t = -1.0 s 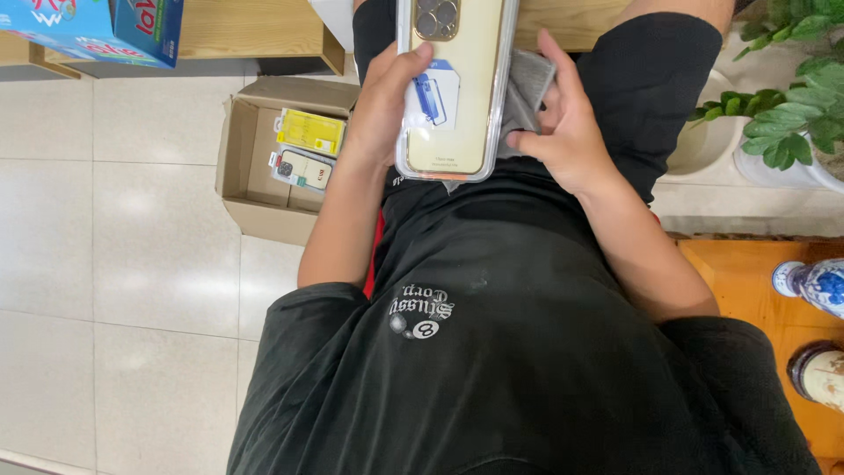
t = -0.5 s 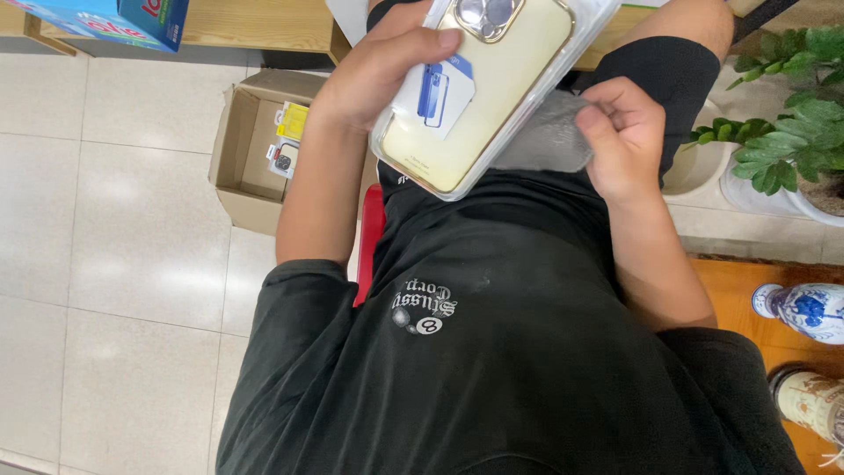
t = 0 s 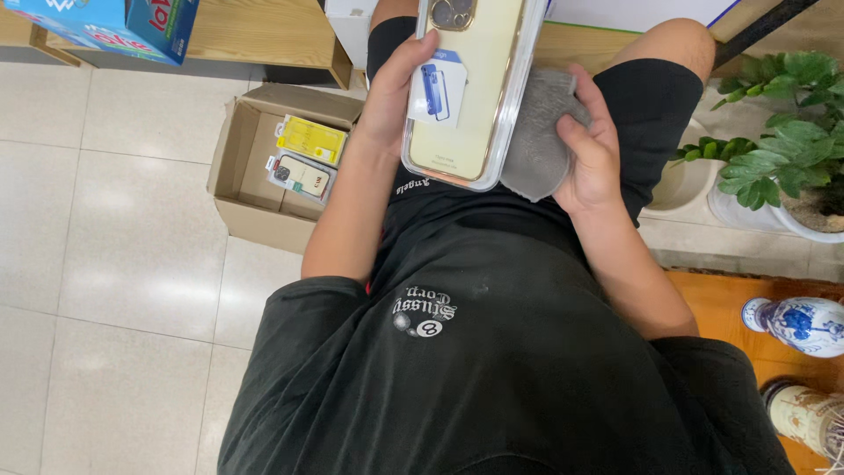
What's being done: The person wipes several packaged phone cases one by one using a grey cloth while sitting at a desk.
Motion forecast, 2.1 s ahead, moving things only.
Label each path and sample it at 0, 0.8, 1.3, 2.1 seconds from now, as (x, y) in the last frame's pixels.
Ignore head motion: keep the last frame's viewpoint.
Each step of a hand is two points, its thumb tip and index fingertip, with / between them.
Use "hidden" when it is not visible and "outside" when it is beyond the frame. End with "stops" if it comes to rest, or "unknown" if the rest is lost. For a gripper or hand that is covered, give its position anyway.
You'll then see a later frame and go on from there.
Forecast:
packaged cream phone case with gold trim: (467, 84) (471, 62) (497, 57) (491, 53)
grey cloth: (541, 132) (568, 127) (541, 108) (517, 101)
left hand: (435, 35)/(473, 39) (449, 48)/(468, 29) (477, 82)/(482, 56) (458, 62)/(499, 17)
right hand: (556, 125)/(571, 74) (581, 123)/(577, 98) (532, 124)/(543, 101) (496, 128)/(504, 90)

